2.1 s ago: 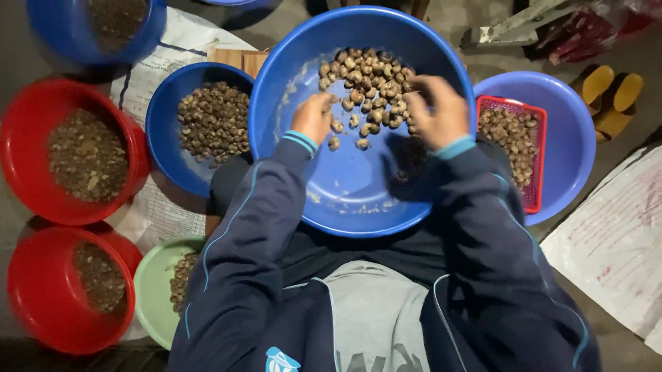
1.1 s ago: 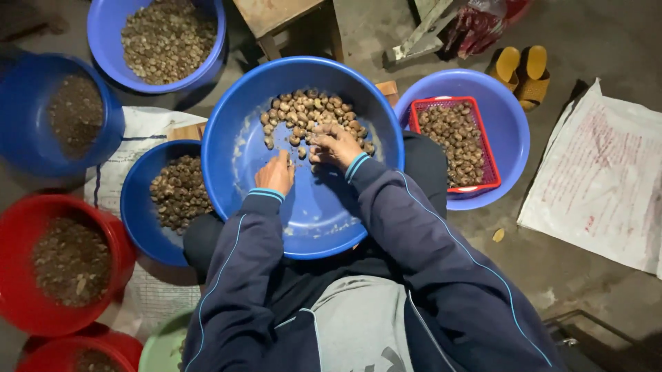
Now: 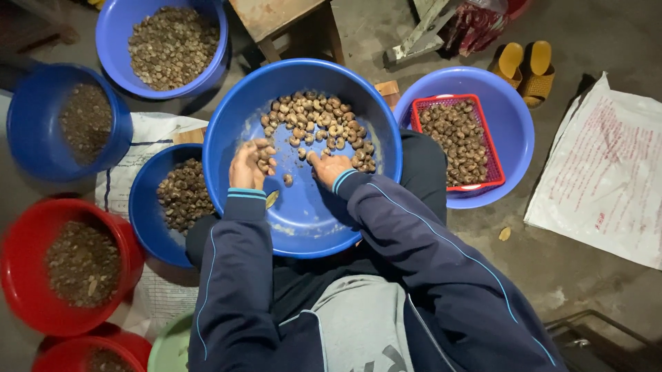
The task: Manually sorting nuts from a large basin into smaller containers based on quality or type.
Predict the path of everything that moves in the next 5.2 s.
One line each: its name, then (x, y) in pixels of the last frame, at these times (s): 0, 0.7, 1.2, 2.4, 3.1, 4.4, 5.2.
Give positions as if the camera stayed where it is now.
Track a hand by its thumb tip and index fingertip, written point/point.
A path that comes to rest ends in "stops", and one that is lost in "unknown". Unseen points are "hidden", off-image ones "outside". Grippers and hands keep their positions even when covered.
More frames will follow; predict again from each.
handful of brown nuts: (265, 160) (281, 172) hidden (264, 169) (273, 169) (276, 163) hidden
left hand: (252, 145)/(262, 142) (292, 176)/(282, 172) (296, 180)/(281, 181) (260, 150)/(261, 152) (274, 158)/(273, 155) (279, 161)/(281, 158) (284, 155)/(275, 150)
right hand: (315, 172)/(316, 159) (314, 165)/(320, 158) (326, 160)/(328, 150) (314, 146)/(318, 145) (327, 159)/(332, 146) (328, 127)/(321, 136) (309, 162)/(316, 157)

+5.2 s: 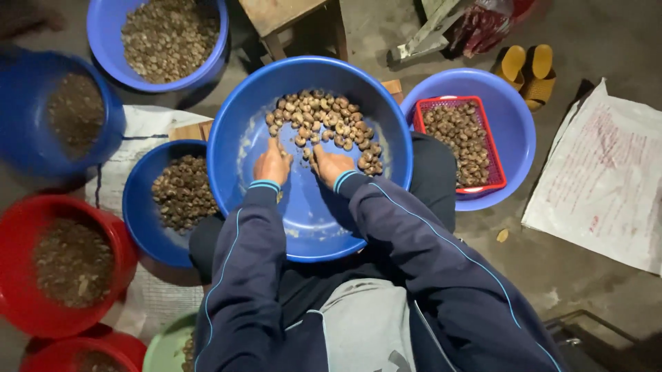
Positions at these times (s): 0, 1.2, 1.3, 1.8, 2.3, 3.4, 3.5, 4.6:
handful of brown nuts: hidden (307, 178) (312, 181) (334, 153) (464, 143) hidden hidden hidden
handful of brown nuts: hidden hidden hidden hidden hidden (284, 158) (283, 158) (297, 154)
left hand: (288, 156)/(279, 150) (299, 160)/(295, 153) (307, 160)/(304, 156) (272, 156)/(273, 153) (304, 175)/(303, 170) (283, 149)/(284, 145) (283, 144)/(286, 144) (306, 152)/(300, 156)
right hand: (314, 164)/(320, 158) (303, 156)/(301, 170) (304, 156)/(305, 169) (335, 127)/(326, 143) (478, 126)/(463, 123) (315, 144)/(310, 140) (315, 146)/(313, 144) (326, 147)/(331, 140)

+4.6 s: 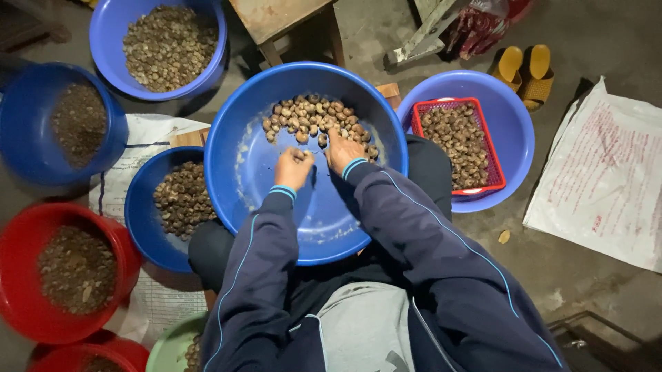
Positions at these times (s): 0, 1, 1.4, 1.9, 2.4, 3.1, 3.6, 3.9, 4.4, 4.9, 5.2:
handful of brown nuts: (299, 156) (306, 154) hidden hidden hidden hidden (277, 150) (269, 150) (275, 149) (281, 148) (284, 148)
left hand: (308, 154)/(302, 158) (308, 150)/(311, 146) (323, 154)/(323, 145) (328, 158)/(329, 143) (303, 140)/(296, 131) (291, 152)/(281, 154) (259, 130)/(277, 132) (266, 132)/(269, 134) (276, 147)/(270, 144) (287, 151)/(273, 134) (287, 135)/(283, 139)
right hand: (328, 148)/(333, 142) (324, 141)/(338, 141) (332, 153)/(337, 144) (336, 134)/(343, 134) (362, 99)/(360, 116) (317, 141)/(320, 133) (315, 140)/(321, 136) (324, 120)/(327, 123) (305, 128)/(316, 127) (314, 148)/(319, 139) (310, 140)/(313, 136)

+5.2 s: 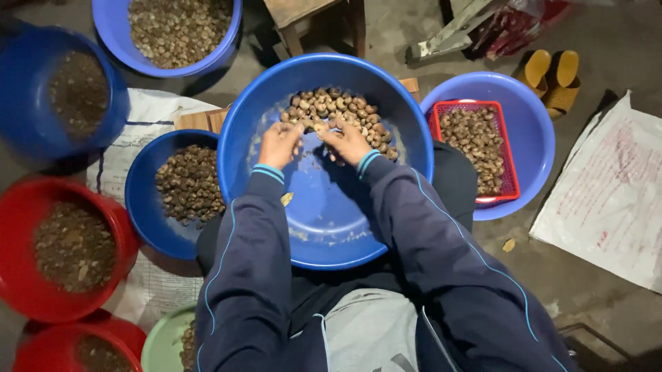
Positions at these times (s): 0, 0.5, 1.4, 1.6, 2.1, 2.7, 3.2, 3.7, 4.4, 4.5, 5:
handful of brown nuts: (295, 139) (266, 151) (279, 155) (280, 154) (285, 159) (308, 164) (321, 159) (343, 145) (469, 168) (471, 171) hidden
left hand: (300, 127)/(294, 130) (254, 124)/(267, 123) (274, 132)/(278, 133) (275, 132)/(278, 133) (282, 140)/(285, 142) (298, 144)/(301, 150) (319, 144)/(319, 144) (298, 138)/(298, 128) (356, 160)/(358, 149) (352, 161)/(353, 154) (336, 156)/(342, 149)
right hand: (322, 134)/(326, 129) (327, 109)/(325, 122) (317, 133)/(318, 120) (323, 134)/(325, 125) (326, 135)/(332, 128) (309, 146)/(311, 144) (321, 135)/(314, 145) (349, 113)/(337, 132) (483, 151)/(480, 155) (481, 150)/(475, 158) (460, 125)/(456, 115)

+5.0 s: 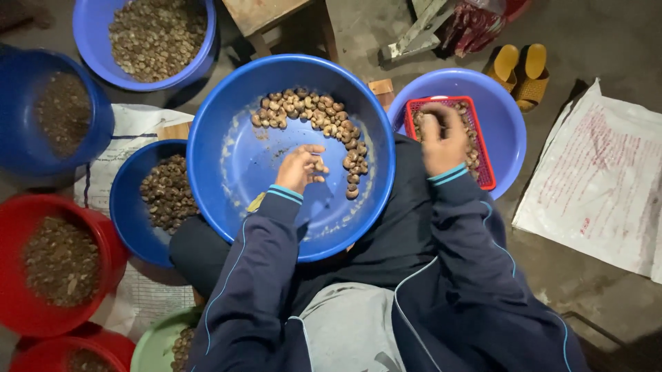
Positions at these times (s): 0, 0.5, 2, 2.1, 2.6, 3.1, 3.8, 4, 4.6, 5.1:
handful of brown nuts: hidden hidden hidden hidden (308, 172) (298, 172) (372, 131) (354, 144) (302, 163) (351, 149)
left hand: (314, 156)/(321, 149) (339, 182)/(337, 183) (344, 191)/(338, 180) (343, 193)/(336, 182) (326, 174)/(319, 178) (298, 150)/(306, 157) (345, 182)/(341, 164) (344, 178)/(340, 167) (302, 145)/(307, 150) (344, 158)/(342, 151)
right hand: (427, 118)/(422, 109) (350, 163)/(350, 158) (346, 170)/(339, 160) (342, 169)/(340, 160) (345, 171)/(347, 161) (353, 171)/(353, 175) (376, 112)/(369, 119) (350, 114)/(349, 135) (343, 155)/(345, 152) (348, 132)/(337, 127)

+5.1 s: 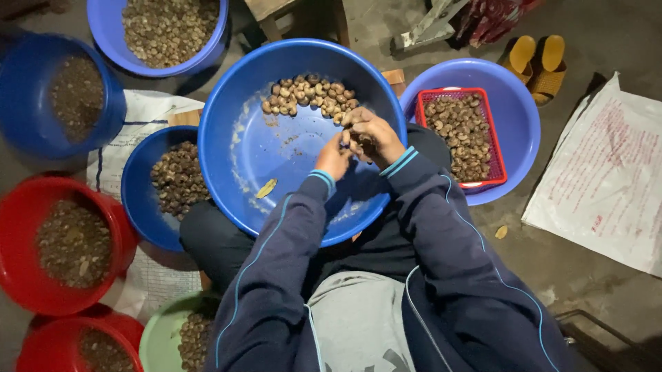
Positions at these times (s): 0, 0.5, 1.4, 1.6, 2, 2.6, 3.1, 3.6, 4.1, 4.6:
handful of brown nuts: (358, 142) (352, 143) (324, 154) (316, 156) (304, 149) (307, 152) (310, 153) (319, 164) (329, 157) (466, 130)
left hand: (351, 151)/(349, 143) (349, 167)/(345, 140) (332, 149)/(327, 148) (320, 136)/(319, 138) (296, 127)/(305, 134) (304, 132)/(312, 139) (304, 135)/(312, 138) (269, 118)/(284, 128) (299, 124)/(315, 130) (350, 137)/(352, 123)
right hand: (356, 123)/(345, 118) (344, 127)/(348, 127) (356, 155)/(357, 150) (338, 146)/(345, 143) (361, 102)/(356, 121) (362, 135)/(363, 133) (325, 147)/(333, 142) (315, 131)/(313, 154) (325, 128)/(323, 146) (490, 105)/(473, 111)

